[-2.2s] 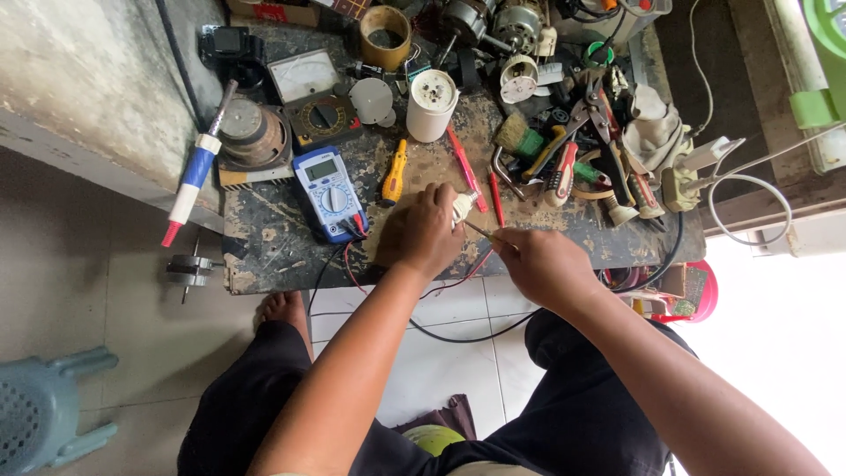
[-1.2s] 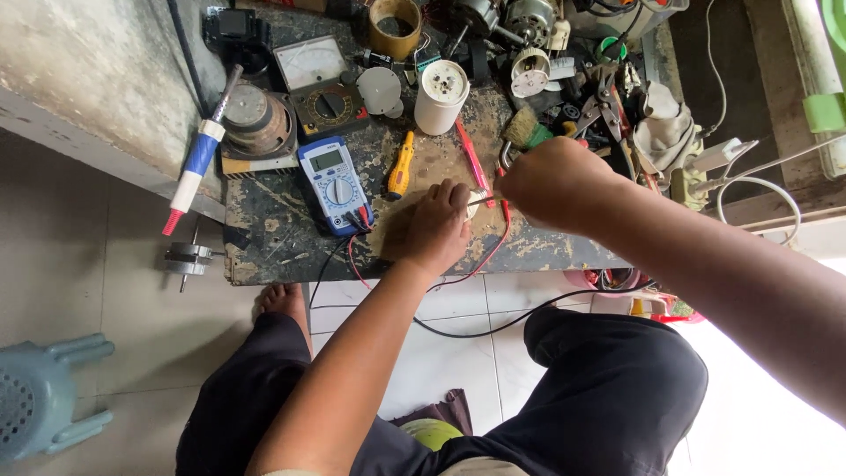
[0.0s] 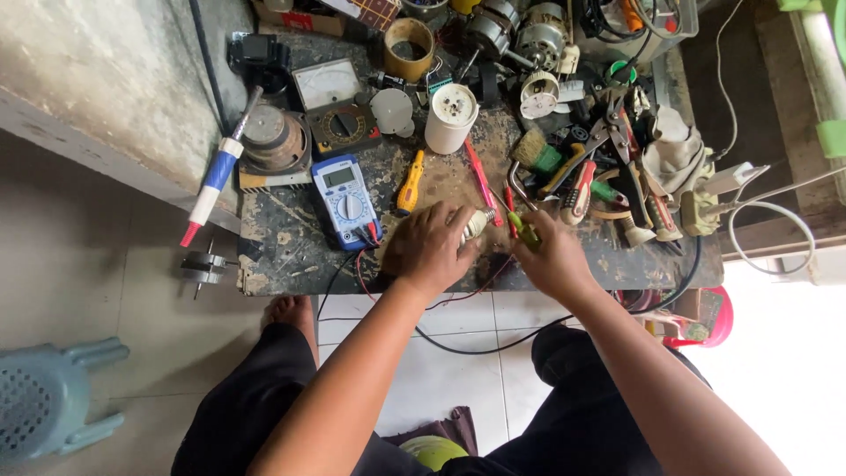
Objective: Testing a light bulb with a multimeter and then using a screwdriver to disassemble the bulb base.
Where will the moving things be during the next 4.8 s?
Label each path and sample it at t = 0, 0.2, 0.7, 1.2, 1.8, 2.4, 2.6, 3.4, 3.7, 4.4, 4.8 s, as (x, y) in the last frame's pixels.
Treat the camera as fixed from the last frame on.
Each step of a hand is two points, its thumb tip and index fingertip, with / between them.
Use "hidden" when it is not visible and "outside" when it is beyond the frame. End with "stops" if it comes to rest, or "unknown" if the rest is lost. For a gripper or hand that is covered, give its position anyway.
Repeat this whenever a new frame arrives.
yellow-green handled screwdriver: (521, 227) (523, 239) (516, 247) (508, 240) (506, 250) (501, 233) (501, 232) (497, 229) (481, 227) (502, 239) (503, 233)
right hand: (510, 247)/(519, 220) (520, 258)/(518, 228) (530, 259)/(517, 248) (529, 255)/(516, 245) (520, 264)/(515, 252) (521, 247)/(515, 239) (524, 245)/(517, 240) (525, 240)/(514, 237) (520, 240)/(516, 245) (522, 254)/(508, 241) (523, 249)/(511, 241)

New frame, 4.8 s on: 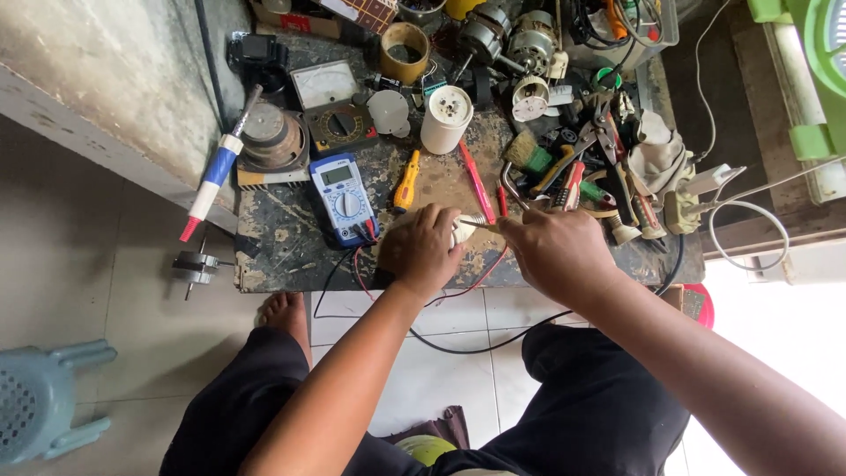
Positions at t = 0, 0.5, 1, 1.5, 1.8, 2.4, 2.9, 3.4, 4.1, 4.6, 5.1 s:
white spiral CFL light bulb: (461, 229) (465, 232) (465, 234) (468, 235) (464, 233) (457, 229) (449, 214) (456, 218) (470, 227) (468, 222) (463, 220)
yellow-green handled screwdriver: (500, 229) (498, 229) (497, 225) (482, 220) (491, 220) (488, 230) (504, 184) (496, 190) (505, 188) (501, 186) (542, 203)
left hand: (460, 246)/(459, 214) (460, 249)/(463, 215) (459, 251)/(463, 222) (461, 251)/(465, 225) (459, 249)/(462, 221) (457, 243)/(454, 216) (464, 230)/(450, 207) (471, 232)/(458, 210) (466, 209)/(465, 220) (458, 202)/(463, 216) (453, 204)/(460, 214)
right hand: (519, 244)/(508, 236) (523, 244)/(512, 240) (519, 235)/(518, 235) (514, 220)/(523, 224) (492, 218)/(508, 225) (521, 253)/(508, 246) (510, 204)/(509, 193) (493, 212)/(484, 199) (503, 201)/(482, 191) (503, 188)/(483, 189) (499, 188)/(483, 186)

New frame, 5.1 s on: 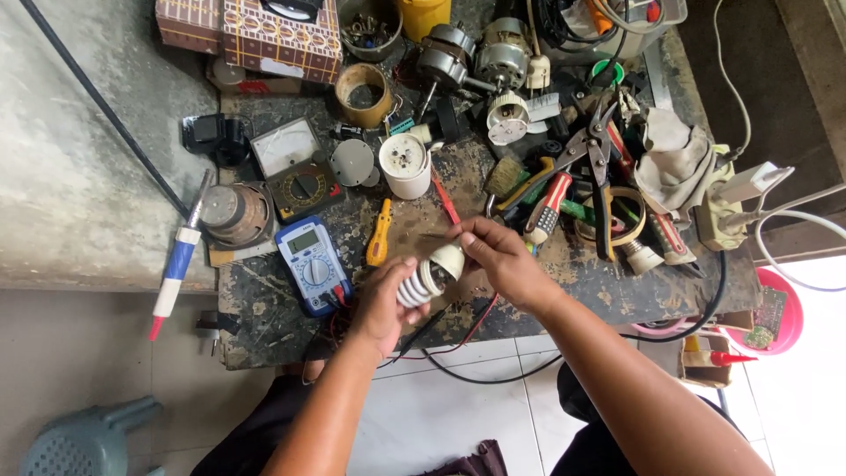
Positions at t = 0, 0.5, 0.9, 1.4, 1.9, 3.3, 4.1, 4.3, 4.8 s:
yellow-green handled screwdriver: (518, 246) (520, 245) hidden hidden hidden (523, 245) (529, 245) (491, 242) (491, 242)
left hand: (415, 262)/(428, 268) (415, 267)/(396, 228) (455, 299)/(437, 257) (445, 292)/(434, 255) (440, 294)/(431, 258) (436, 291)/(425, 263) (436, 302)/(426, 259) stops
right hand: (466, 235)/(450, 234) (462, 247)/(448, 245) (463, 230)/(457, 251) (470, 224)/(456, 241) (474, 225)/(454, 240) (464, 232)/(449, 245) (465, 238)/(458, 241) (493, 231)/(491, 221) (566, 216)/(572, 212)

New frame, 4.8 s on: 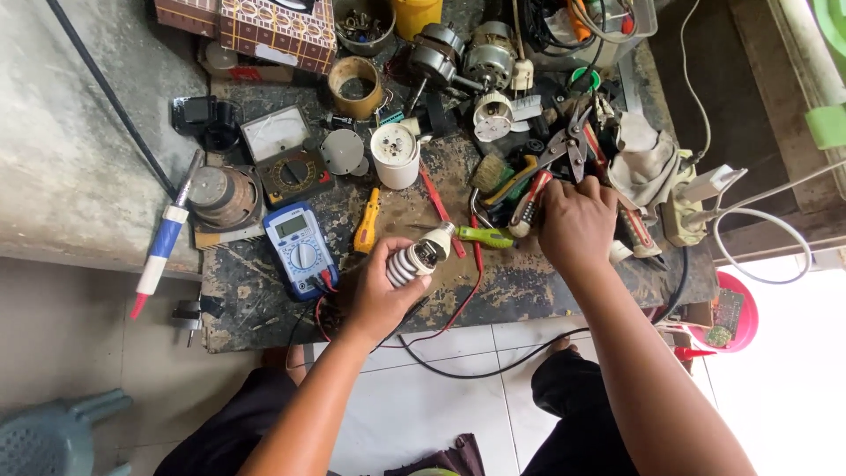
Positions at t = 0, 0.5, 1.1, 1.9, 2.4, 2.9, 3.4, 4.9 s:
white spiral CFL light bulb: (418, 258) (404, 256) (406, 252) (407, 255) (410, 256) (419, 269) (437, 317) (493, 340)
green paintbrush: (516, 186) (516, 186) (510, 204) (514, 196) (506, 216) (503, 207) (573, 186) (559, 357)
left hand: (426, 283)/(410, 250) (419, 276)/(395, 240) (416, 273)/(394, 238) (420, 275)/(397, 240) (417, 272)/(400, 243) (426, 288)/(412, 258) (449, 356)/(427, 314) (510, 366)/(483, 346)
right hand: (546, 211)/(552, 207) (545, 215)/(553, 204) (549, 226)/(558, 213) (550, 224)/(561, 204) (545, 231)/(534, 184) (520, 231)/(512, 180) (581, 216)/(574, 210) (579, 344)/(580, 350)

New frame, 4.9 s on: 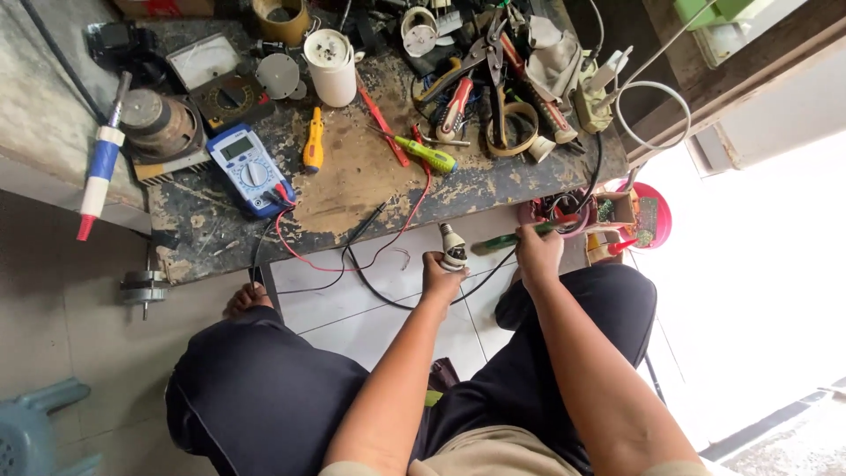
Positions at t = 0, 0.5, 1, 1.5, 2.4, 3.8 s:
white spiral CFL light bulb: (452, 250) (451, 253) (451, 256) (443, 258) (448, 268) (459, 271)
green paintbrush: (509, 239) (505, 237) (503, 238) (511, 238) (503, 237) (484, 235)
left hand: (470, 269)/(444, 259) (470, 270)/(448, 262) (447, 255)/(448, 259) (434, 249)/(436, 257) (449, 286)/(446, 261) (453, 291)/(458, 258)
right hand: (525, 230)/(526, 234) (518, 227)/(516, 228) (520, 227)/(520, 230) (523, 229)/(522, 228) (508, 233)/(507, 228) (476, 244)/(489, 236)

